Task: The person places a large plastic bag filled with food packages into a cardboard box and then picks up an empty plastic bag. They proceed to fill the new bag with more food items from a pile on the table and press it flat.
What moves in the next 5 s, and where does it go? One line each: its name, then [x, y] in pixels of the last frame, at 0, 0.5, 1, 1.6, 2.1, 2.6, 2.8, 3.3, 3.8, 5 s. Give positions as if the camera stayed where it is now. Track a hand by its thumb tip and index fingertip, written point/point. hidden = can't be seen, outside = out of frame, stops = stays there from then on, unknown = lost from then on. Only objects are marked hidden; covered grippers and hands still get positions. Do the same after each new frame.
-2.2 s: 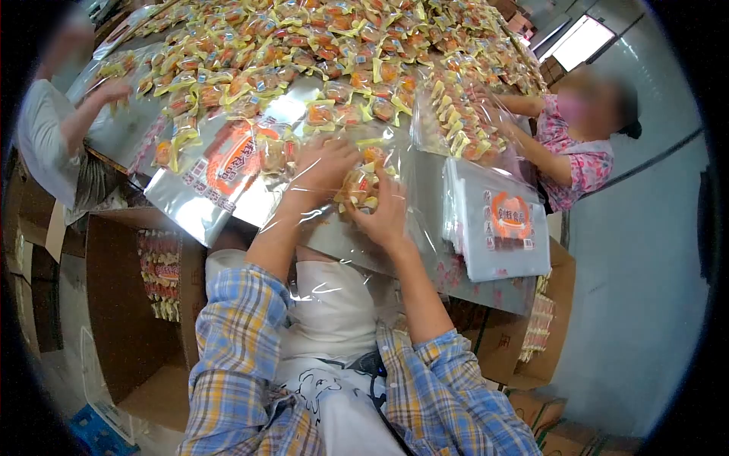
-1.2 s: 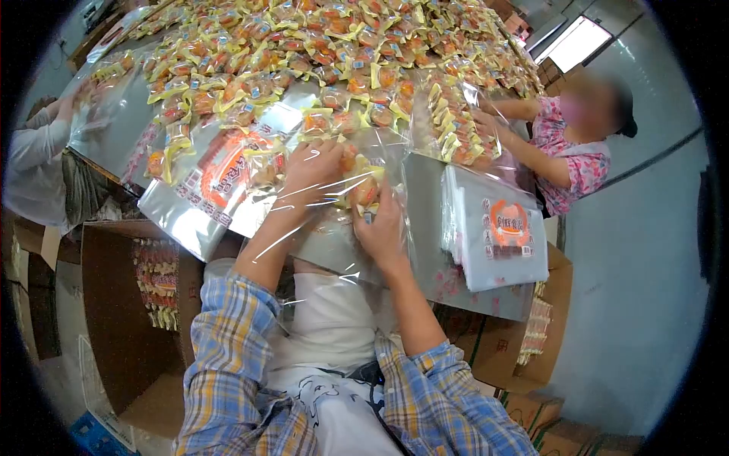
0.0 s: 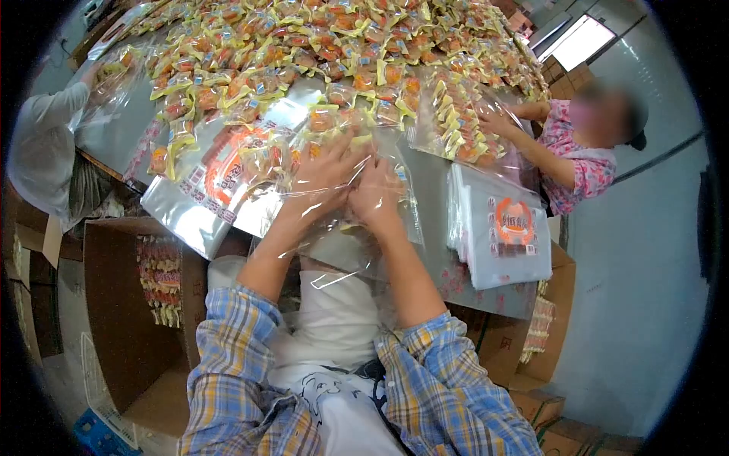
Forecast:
large clear plastic bag: [339, 205] [338, 206] [335, 211] [328, 205] [321, 207] [318, 205] [321, 203] [316, 202] [308, 202] [305, 208]
bunch of yellow-wrapped pastries: [367, 169] [367, 169] [364, 172] [347, 166] [342, 164] [334, 159] [336, 157] [332, 155] stops
row of yellow-wrapped pastries: [271, 161] [271, 161] [271, 161] [271, 161] [252, 171] [257, 167] [259, 159] [261, 154] [252, 158] [251, 153]
left hand: [352, 181]/[359, 154] [356, 171]/[351, 146] [354, 176]/[349, 157] [323, 179]/[321, 153] [292, 181]/[290, 148] [269, 184]/[245, 188] [251, 171]/[233, 181] [250, 166]/[241, 167] [267, 176]/[234, 159] [294, 187]/[289, 139]
right hand: [355, 185]/[380, 142] [367, 176]/[385, 157] [359, 179]/[381, 158] [341, 178]/[348, 152] [331, 178]/[346, 152] [330, 177]/[343, 152] [330, 179]/[343, 152] [327, 178]/[340, 151] [318, 179]/[329, 148] [314, 173]/[325, 149]

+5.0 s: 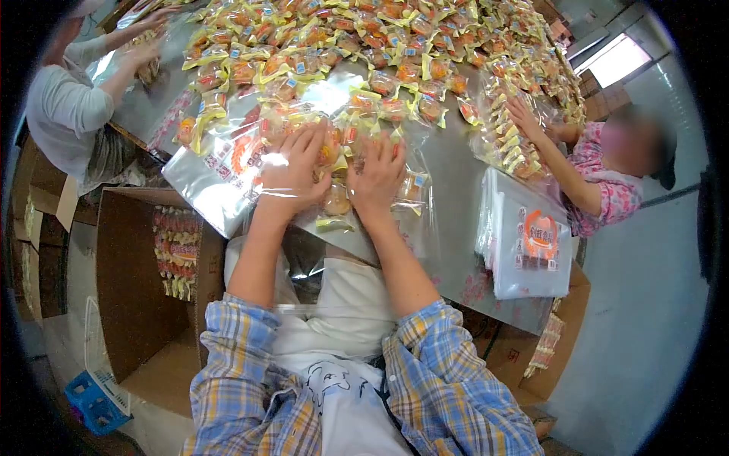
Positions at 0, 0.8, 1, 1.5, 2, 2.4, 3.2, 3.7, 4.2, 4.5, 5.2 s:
left hand: [330, 174]/[331, 123] [295, 143]/[304, 121] [299, 145]/[303, 130] [317, 141]/[306, 127] [318, 156]/[311, 125] [310, 148]/[307, 118] [312, 163]/[321, 119] [312, 147]/[304, 118] [302, 153]/[311, 117] [299, 147]/[302, 135] [321, 145]/[317, 126]
right hand: [351, 161]/[366, 137] [340, 161]/[364, 134] [335, 163]/[363, 136] [337, 163]/[363, 137] [345, 161]/[363, 139] [343, 161]/[363, 140] [347, 160]/[364, 142] [358, 163]/[367, 139] [340, 161]/[346, 143] [350, 156]/[359, 145] [346, 166]/[351, 142]

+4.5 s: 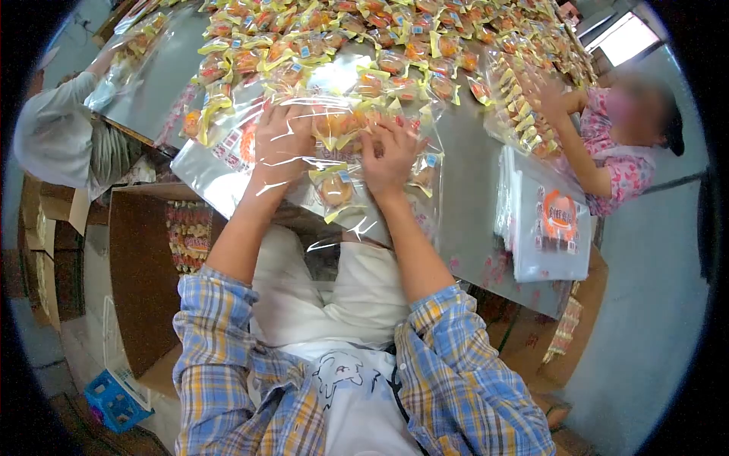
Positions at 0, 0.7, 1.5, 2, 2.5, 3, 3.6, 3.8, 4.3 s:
large clear plastic bag: [339, 182] [342, 186] [346, 185] [347, 186] [348, 181] [348, 180] [351, 173] [352, 173] [358, 172]
left hand: [308, 130]/[309, 117] [329, 126]/[324, 108] [334, 141]/[338, 107] [356, 140]/[369, 114] [359, 131]/[362, 109] [368, 140]/[376, 109] [376, 139]/[389, 119] [376, 148]/[387, 124] [393, 151]/[403, 116]
right hand: [361, 137]/[369, 126] [357, 147]/[361, 122] [360, 143]/[370, 117] [371, 141]/[379, 116] [373, 141]/[386, 113] [375, 142]/[386, 115] [383, 139]/[394, 115] [387, 163]/[393, 129] [395, 182]/[405, 153]

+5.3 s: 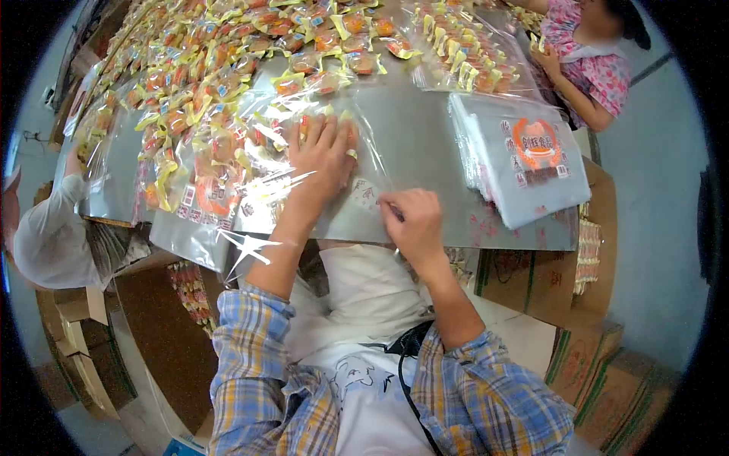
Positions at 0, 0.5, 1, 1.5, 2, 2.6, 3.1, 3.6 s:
large clear plastic bag: [310, 182] [317, 175] [311, 189] [304, 191] [300, 194] [289, 200] [294, 197] [298, 196]
yellow-wrapped round pastry: hidden hidden hidden [321, 179] [301, 182] [263, 178] [290, 152] [303, 150]
left hand: [347, 160]/[346, 124] [345, 133]/[330, 102] [319, 141]/[308, 117] [295, 165]/[284, 132] [280, 164]/[269, 138] [283, 169]/[265, 144] [281, 163]/[261, 148] [277, 165]/[254, 147]
right hand: [381, 203]/[385, 199] [402, 212]/[404, 199] [301, 239]/[298, 213] [341, 174]/[344, 164] [303, 188]/[327, 162] [280, 183]/[282, 150] [300, 161]/[314, 131] [299, 151]/[309, 130]

